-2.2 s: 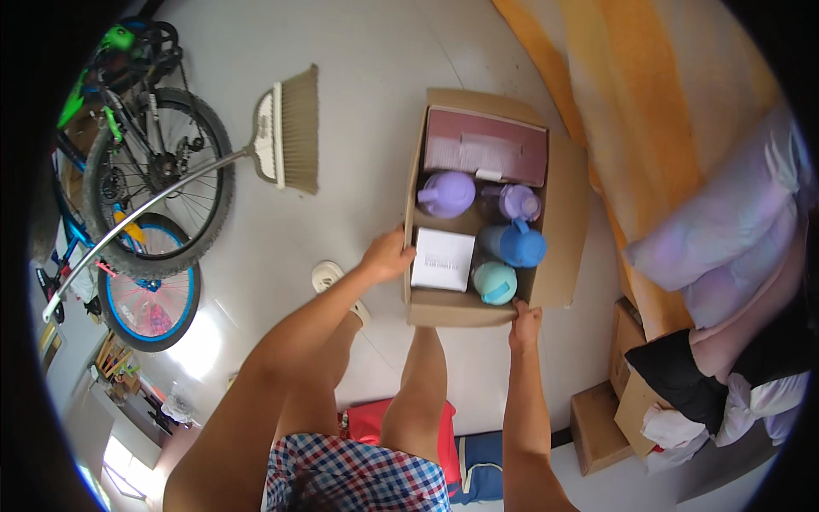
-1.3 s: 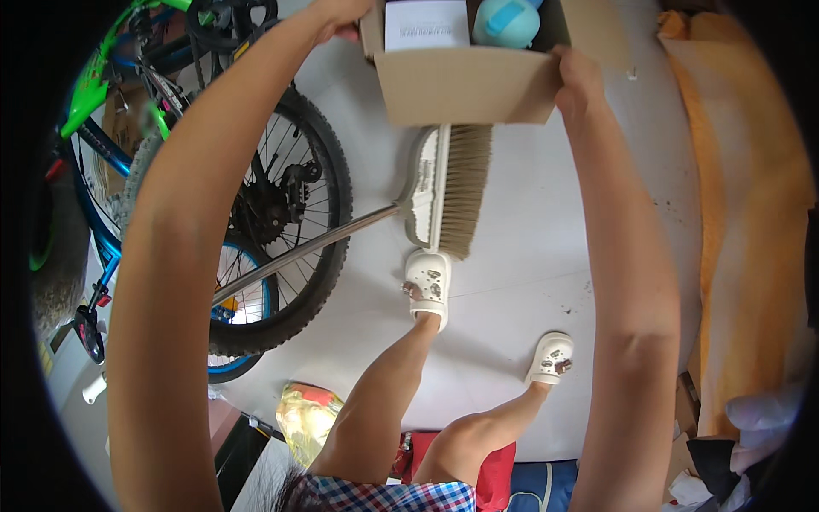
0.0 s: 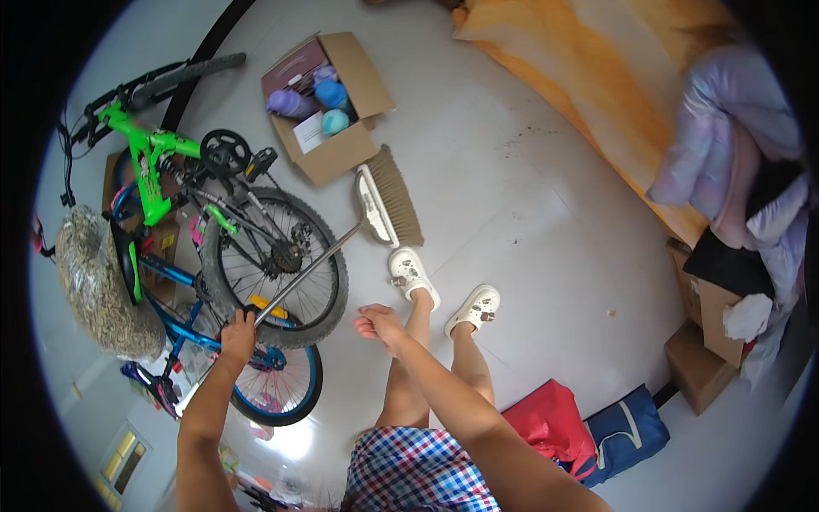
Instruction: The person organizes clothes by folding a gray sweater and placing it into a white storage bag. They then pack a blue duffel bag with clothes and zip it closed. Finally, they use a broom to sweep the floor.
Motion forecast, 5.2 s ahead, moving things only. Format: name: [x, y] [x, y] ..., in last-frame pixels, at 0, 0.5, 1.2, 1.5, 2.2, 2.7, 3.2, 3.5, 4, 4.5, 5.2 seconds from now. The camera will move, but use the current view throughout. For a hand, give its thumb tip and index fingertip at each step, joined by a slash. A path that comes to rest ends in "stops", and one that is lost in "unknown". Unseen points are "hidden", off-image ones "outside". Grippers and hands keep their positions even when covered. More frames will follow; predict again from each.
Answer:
broom with metal handle: [376, 209] [404, 226] [444, 97] [464, 168] [466, 94] [560, 219] [491, 142] [509, 195] [438, 391] [509, 302] [483, 298]
left hand: [254, 335]/[249, 322] [340, 476]/[333, 472] [509, 429]/[496, 414] [493, 452]/[492, 435] [271, 259]/[278, 264] [249, 250]/[252, 257] [205, 250]/[212, 256] [189, 249]/[198, 251] [257, 249]/[259, 252] unknown
right hand: [364, 309]/[359, 313] [336, 362]/[331, 366] [460, 313]/[461, 310] [510, 312]/[508, 307] [504, 229]/[502, 212] [516, 355]/[517, 344] [436, 307]/[449, 283] [460, 342]/[464, 324] [375, 455]/[374, 444] [377, 444]/[391, 421] [383, 389]/[392, 373]

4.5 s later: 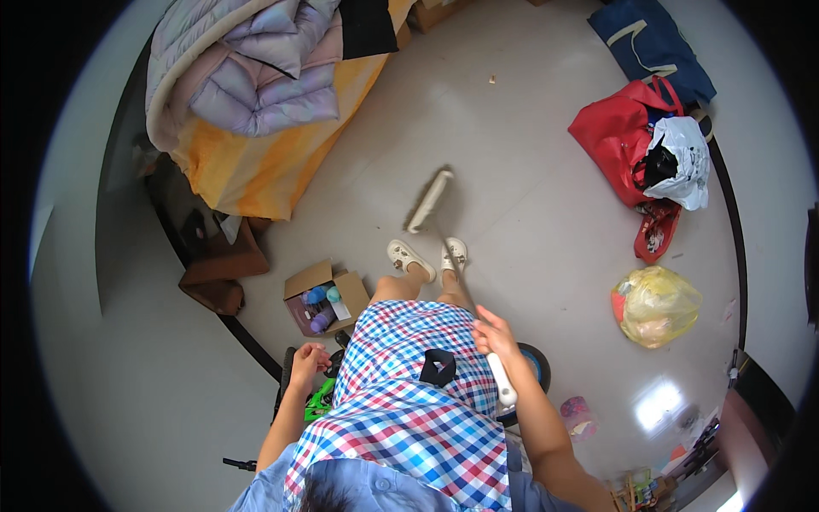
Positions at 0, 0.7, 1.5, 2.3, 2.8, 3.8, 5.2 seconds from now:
broom with metal handle: [431, 202] [454, 218] [608, 344] [639, 371] [639, 368] [665, 306] [615, 287]
filled yellow plastic bag: [655, 306] [655, 306] [655, 306] [660, 311] [650, 309] [616, 334] [531, 333]
right hand: [475, 322]/[478, 305] [462, 304]/[465, 293] [584, 398]/[584, 395] [612, 435]/[612, 427] [621, 447]/[618, 439] [662, 389]/[659, 380] [664, 368]/[661, 355]

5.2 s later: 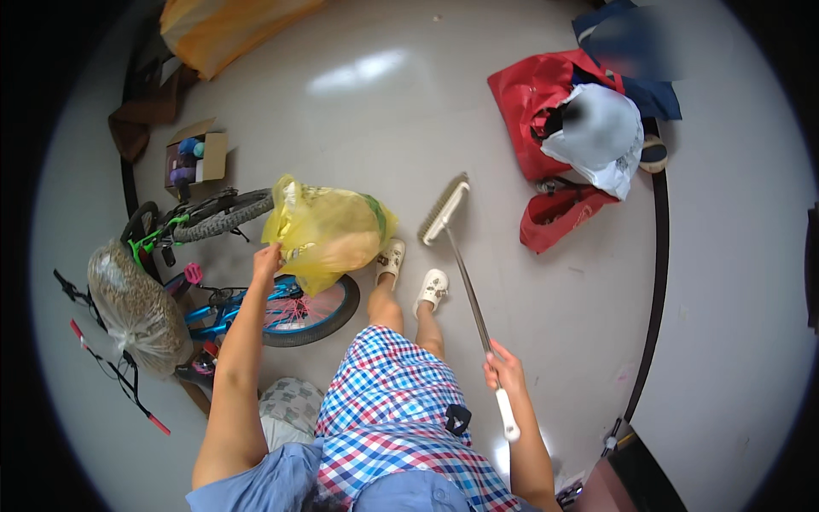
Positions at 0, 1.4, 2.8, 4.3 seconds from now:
broom with metal handle: [444, 212] [502, 298] [469, 376] [484, 355]
filled yellow plastic bag: [328, 234] [326, 210] [282, 189] [282, 189]
left hand: [280, 240]/[281, 255] [297, 215]/[290, 203] [332, 278]/[330, 278] [333, 267]/[332, 261]
right hand: [489, 356]/[493, 341] [488, 394]/[491, 389] [388, 440]/[396, 438] [428, 428]/[437, 417]

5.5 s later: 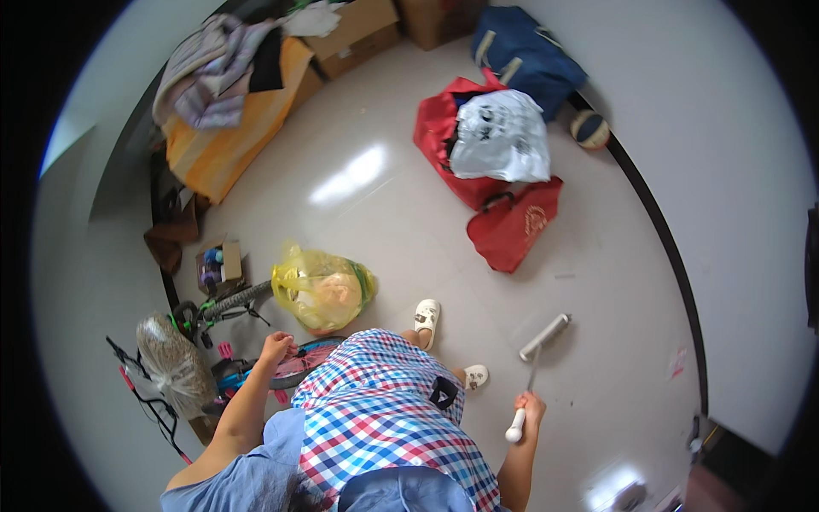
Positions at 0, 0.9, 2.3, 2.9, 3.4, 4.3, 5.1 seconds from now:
broom with metal handle: [544, 338] [343, 34] [331, 38] [344, 32] [360, 30] [376, 23] [372, 45]
left hand: [291, 336]/[293, 337] [270, 260]/[276, 264] [244, 162]/[248, 164] [247, 153]/[250, 156] [251, 132]/[254, 136] [287, 66]/[288, 69] [304, 37]/[302, 34]
right hand: [527, 393]/[529, 396] [402, 107]/[418, 96] [362, 46]/[366, 47] [366, 48]/[370, 47] [376, 52]/[381, 50] [372, 53]/[384, 53] [364, 55]/[376, 56]

